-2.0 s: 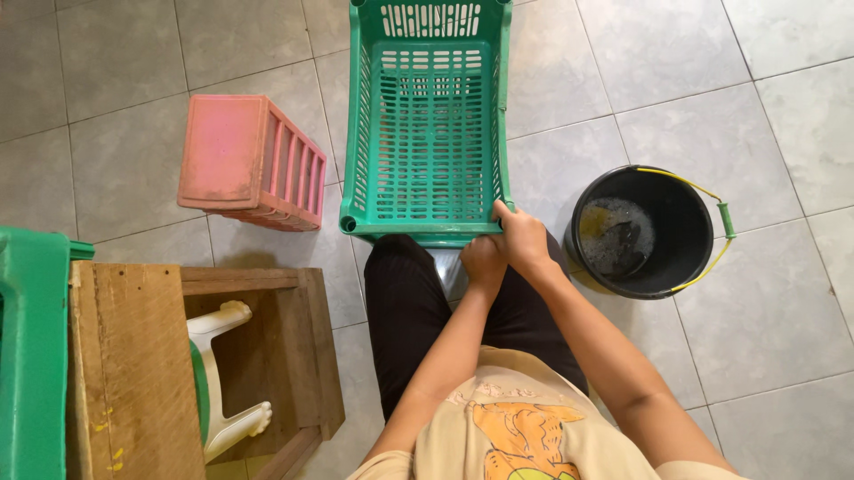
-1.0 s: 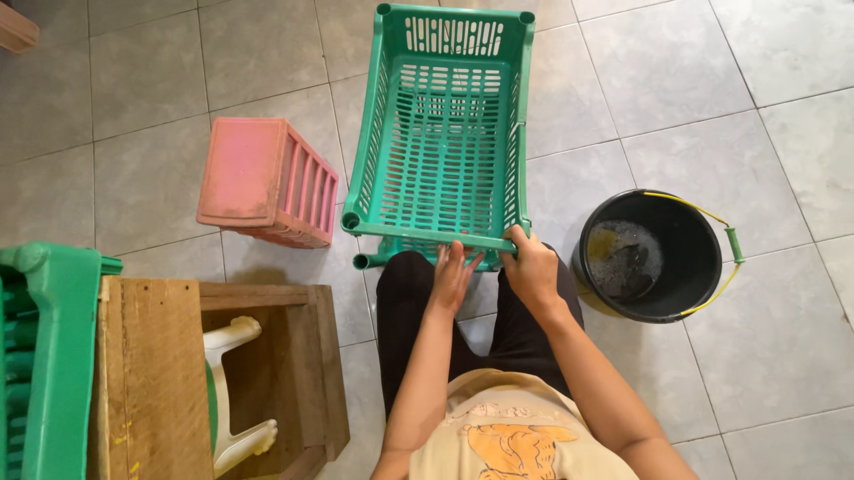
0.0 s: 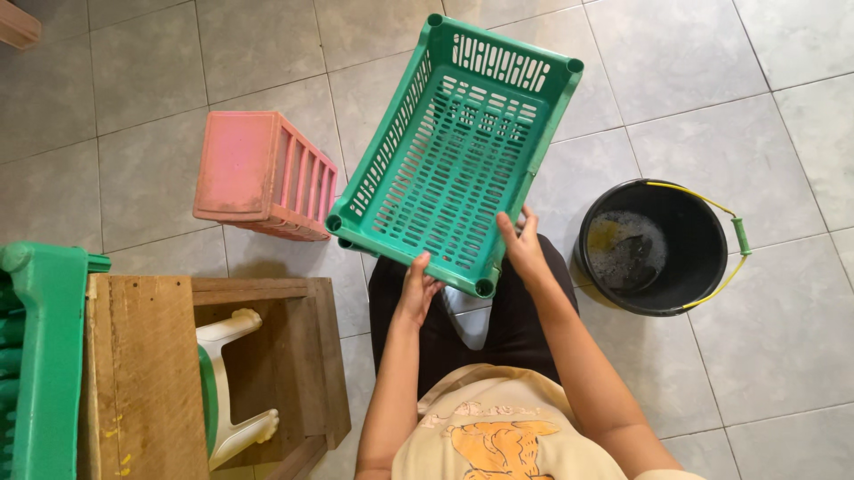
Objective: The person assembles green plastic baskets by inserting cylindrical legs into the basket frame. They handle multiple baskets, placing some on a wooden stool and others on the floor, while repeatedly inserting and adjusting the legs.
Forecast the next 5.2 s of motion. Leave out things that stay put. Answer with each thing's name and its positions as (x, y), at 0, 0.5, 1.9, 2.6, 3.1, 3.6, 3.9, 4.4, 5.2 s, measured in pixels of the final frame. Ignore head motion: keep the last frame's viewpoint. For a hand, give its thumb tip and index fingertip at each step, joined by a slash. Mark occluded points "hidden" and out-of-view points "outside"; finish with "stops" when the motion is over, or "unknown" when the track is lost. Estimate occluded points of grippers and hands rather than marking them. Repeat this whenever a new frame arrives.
green plastic basket: (455, 157) (464, 151) (445, 139) (415, 153) (417, 171) stops
green plastic basket with four legs: (447, 187) (455, 208) (447, 166) (419, 187) (414, 195) (414, 199) (413, 201) (409, 197) (407, 195)
left hand: (423, 254)/(436, 247) (394, 261)/(414, 244) (419, 220)/(423, 216) (437, 210)/(389, 211) (418, 244)/(395, 222) (419, 244)/(394, 224) (412, 237)/(392, 218) (412, 249)/(385, 232) (532, 209)/(528, 196)
right hand: (502, 217)/(520, 203) (507, 200)/(522, 190) (452, 228)/(448, 227) (495, 249)/(510, 241) (467, 291)/(488, 284) (469, 288)/(491, 282) (469, 305)/(484, 278) (549, 175)/(560, 148) (545, 176)/(547, 160)

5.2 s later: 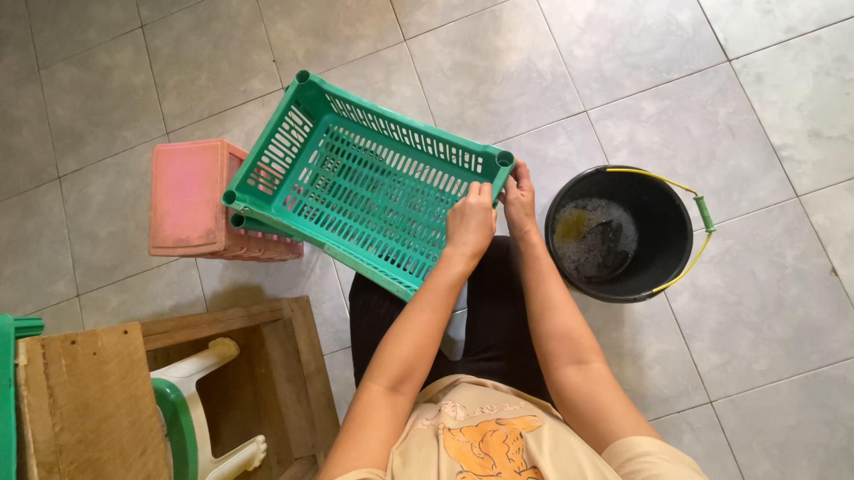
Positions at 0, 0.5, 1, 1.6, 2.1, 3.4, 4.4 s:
green plastic basket: (372, 187) (371, 196) (371, 203) (374, 203) (383, 203) (377, 171) (142, 33)
green plastic basket with four legs: (371, 208) (373, 213) (373, 219) (376, 219) (378, 221) (410, 227) (410, 227)
left hand: (492, 208)/(486, 196) (500, 212)/(490, 157) (517, 216)/(506, 196) (516, 217)/(510, 200) (531, 207)/(520, 180) (323, 237)/(329, 223) outside/(50, 249)
right hand: (505, 174)/(505, 158) (504, 183)/(503, 169) (512, 221)/(511, 198) (507, 223)/(509, 201) (514, 229)/(535, 202) (495, 187)/(509, 168) outside

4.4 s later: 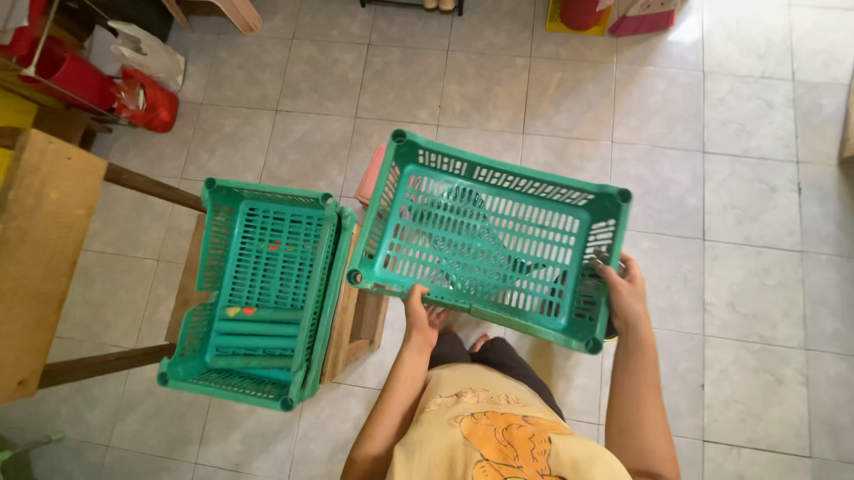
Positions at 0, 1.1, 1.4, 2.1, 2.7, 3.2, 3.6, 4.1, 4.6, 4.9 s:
green plastic basket: (488, 240) (223, 313) (252, 317) (246, 322) (227, 302) (227, 302) (227, 302) (227, 302) hidden hidden
green plastic basket with four legs: (467, 243) (467, 243) (467, 243) (467, 243) (467, 243) (467, 243) (467, 243) (448, 288) (454, 282) (452, 279)
left hand: (424, 285)/(431, 279) (233, 417)/(231, 407) (254, 409)/(260, 400) (250, 400)/(272, 382) (369, 325)/(375, 317) (428, 315)/(431, 312) (452, 319)/(454, 320) (442, 319)/(450, 328) (467, 332)/(466, 319) (464, 333)/(467, 321)
right hand: (596, 267)/(606, 252) (243, 326)/(245, 323) (253, 326)/(258, 329) (255, 312)/(266, 316) (381, 313)/(381, 308) (502, 316)/(500, 311) (479, 322)/(481, 318) (445, 347)/(449, 336) (461, 331)/(469, 326) (462, 333)/(466, 328)

